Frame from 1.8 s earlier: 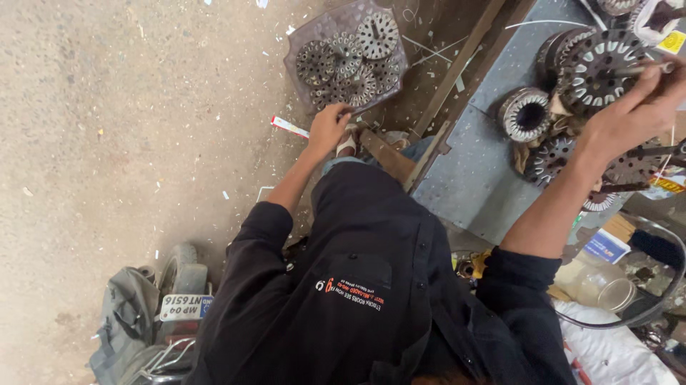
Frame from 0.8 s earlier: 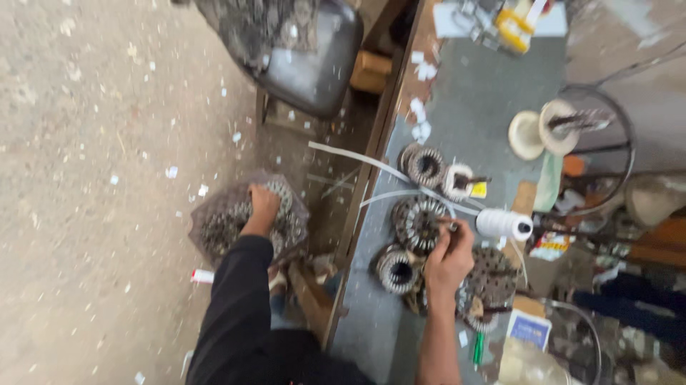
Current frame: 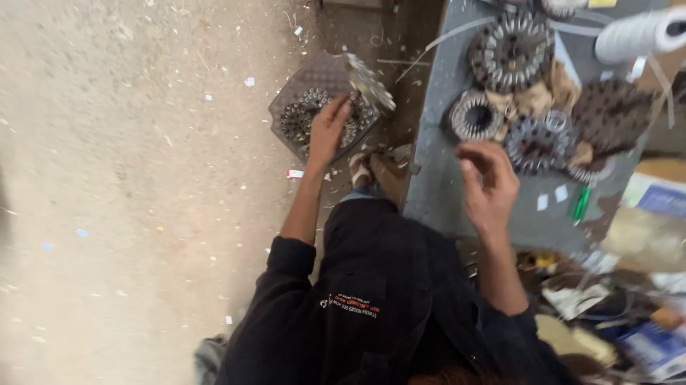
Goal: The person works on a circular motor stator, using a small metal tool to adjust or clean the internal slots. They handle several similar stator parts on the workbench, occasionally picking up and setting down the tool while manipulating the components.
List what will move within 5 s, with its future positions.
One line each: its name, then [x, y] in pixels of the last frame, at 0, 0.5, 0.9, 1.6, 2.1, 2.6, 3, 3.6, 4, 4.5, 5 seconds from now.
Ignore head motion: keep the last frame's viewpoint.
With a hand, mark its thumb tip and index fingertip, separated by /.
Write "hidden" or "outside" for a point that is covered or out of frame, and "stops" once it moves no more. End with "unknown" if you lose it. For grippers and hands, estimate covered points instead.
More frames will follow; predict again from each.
slotted metal stator disc with shaft: [368, 84] [451, 203] [463, 207] [460, 203] [457, 204] [450, 192] [444, 193] [442, 194] [452, 192] [473, 195] [474, 202]
small green-handled screwdriver: [582, 201] [582, 201] [582, 201] [582, 201] [582, 201] [582, 201] [582, 201] [582, 201] [582, 201] [589, 204] [508, 236]
left hand: [348, 105]/[348, 94] [430, 196]/[439, 180] [455, 211]/[465, 198] [462, 196]/[466, 188] [433, 182]/[434, 163] [447, 186]/[453, 177] [443, 183]/[447, 174] [443, 188]/[448, 178] [459, 186]/[463, 176] [485, 210]/[491, 176] [478, 218]/[493, 189]
right hand: [459, 158]/[468, 141] [431, 244]/[501, 201] [441, 238]/[499, 216] [442, 240]/[489, 214] [442, 237]/[486, 211] [442, 240]/[484, 210] [442, 245]/[488, 217] [442, 241]/[487, 216] [464, 226]/[503, 206] [581, 220]/[606, 209] [507, 243]/[519, 228]

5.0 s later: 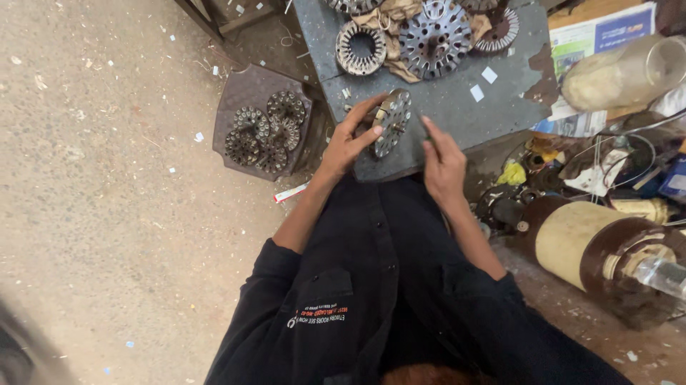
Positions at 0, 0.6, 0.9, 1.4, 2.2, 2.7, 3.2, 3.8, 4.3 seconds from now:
slotted metal stator disc with shaft: [390, 123] [387, 127] [386, 126] [385, 126] [384, 132] [379, 136] [385, 128] stops
small green-handled screwdriver: [430, 135] [405, 132] [406, 133] [408, 135] [409, 143] [400, 141] [407, 140] [419, 134] [431, 131]
left hand: [379, 130]/[382, 98] [366, 98]/[370, 93] [361, 102]/[369, 93] [370, 108]/[380, 101] [372, 110]/[383, 103] [371, 114]/[383, 108] [380, 118]/[375, 97] [381, 131]/[380, 103] [380, 131]/[379, 105]
right hand: [427, 141]/[427, 120] [405, 141]/[402, 118] [407, 145]/[403, 121] [409, 145]/[407, 122] [411, 150]/[406, 130] [400, 153]/[397, 129] [408, 152]/[403, 130] [410, 134]/[411, 122] [422, 132]/[420, 122]

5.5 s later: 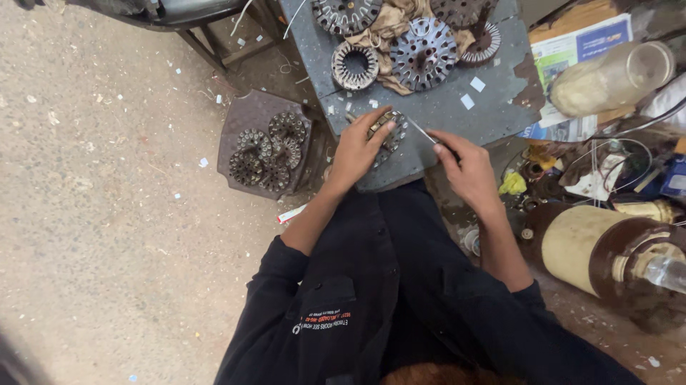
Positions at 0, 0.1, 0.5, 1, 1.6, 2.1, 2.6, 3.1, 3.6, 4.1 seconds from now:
small green-handled screwdriver: [435, 142] [431, 138] [406, 141] [408, 146] [418, 143] [406, 145] [403, 146] [405, 135] [428, 146] [413, 143]
left hand: [389, 127]/[385, 109] [389, 125]/[385, 106] [384, 128]/[385, 106] [366, 112]/[372, 107] [391, 124]/[389, 105] [386, 127]/[385, 102] [389, 133]/[377, 109] [393, 133]/[377, 103] [391, 116]/[393, 104] [387, 121]/[393, 105]
right hand: [437, 147]/[431, 131] [433, 145]/[428, 125] [411, 153]/[407, 132] [409, 159]/[406, 136] [420, 150]/[418, 128] [404, 155]/[402, 132] [405, 156]/[402, 134] [407, 149]/[400, 125] [427, 155]/[424, 131] [415, 154]/[412, 130]

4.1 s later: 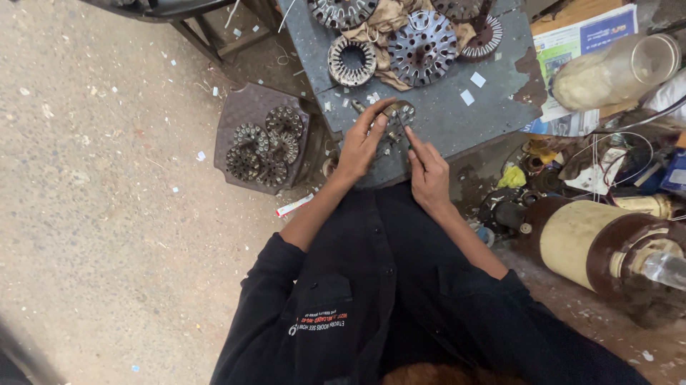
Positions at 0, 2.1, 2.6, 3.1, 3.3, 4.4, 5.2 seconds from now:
slotted metal stator disc with shaft: [392, 127] hidden [416, 81] [425, 86] [422, 85] [416, 87] [413, 88]
small green-handled screwdriver: [411, 141] hidden [434, 94] [437, 95] [436, 90] [449, 96] [439, 87]
left hand: [385, 119]/[391, 102] [415, 89]/[420, 71] [404, 68]/[413, 59] [408, 75]/[419, 63] [405, 69]/[420, 61] [412, 44]/[421, 54] [411, 59]/[408, 53]
right hand: [412, 152]/[409, 128] [390, 130]/[386, 115] [442, 106]/[434, 80] [437, 107]/[436, 79] [436, 104]/[433, 74] [446, 102]/[448, 78] [442, 100]/[440, 73]

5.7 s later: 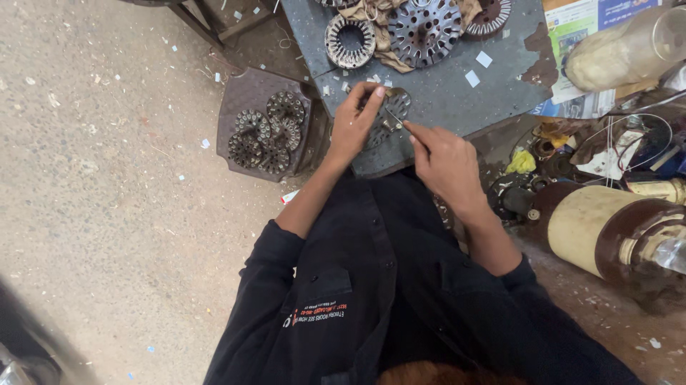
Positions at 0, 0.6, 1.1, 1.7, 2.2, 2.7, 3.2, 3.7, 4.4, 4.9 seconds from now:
slotted metal stator disc with shaft: [386, 117] [386, 115] [374, 107] [377, 104] [393, 117] [389, 106] [390, 109] [389, 113] stops
small green-handled screwdriver: [407, 129] [407, 121] [421, 100] [430, 93] [458, 121] [406, 119] [400, 112] [452, 113] [411, 120] [421, 134]
left hand: [379, 91]/[382, 90] [379, 89]/[382, 87] [376, 83]/[385, 74] [392, 88]/[393, 74] [390, 91]/[393, 83] [378, 94]/[385, 80] [381, 95]/[386, 80] [376, 100]/[372, 89] [383, 102]/[395, 82] [387, 94]/[395, 81]
right hand: [413, 137]/[406, 122] [408, 126]/[403, 116] [429, 110]/[431, 81] [414, 89]/[417, 92] [450, 122]/[449, 104] [408, 129]/[407, 104] [400, 126]/[400, 104] [445, 119]/[443, 98] [408, 133]/[411, 107] [423, 141]/[421, 119]

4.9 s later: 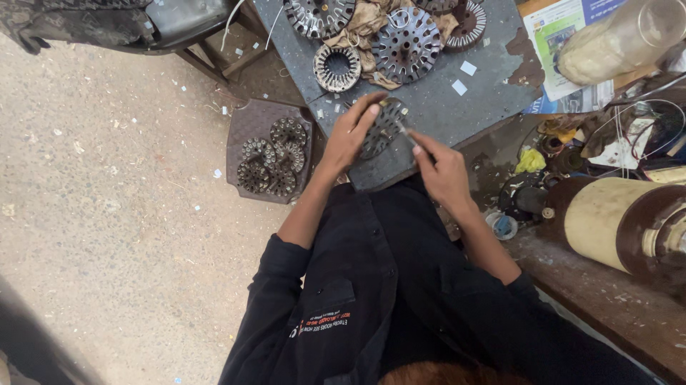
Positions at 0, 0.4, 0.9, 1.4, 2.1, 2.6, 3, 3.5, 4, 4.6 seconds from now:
small green-handled screwdriver: [414, 141] [400, 158] [396, 120] [410, 130] [446, 137] [396, 124] [429, 138] [412, 127] [408, 114] [488, 124]
right hand: [416, 147]/[412, 127] [402, 155]/[394, 136] [379, 124]/[389, 116] [387, 137]/[397, 130] [423, 142]/[427, 140] [376, 129]/[382, 128] [409, 146]/[412, 147] [395, 127]/[399, 126] [391, 116]/[391, 118] [474, 122]/[484, 104]

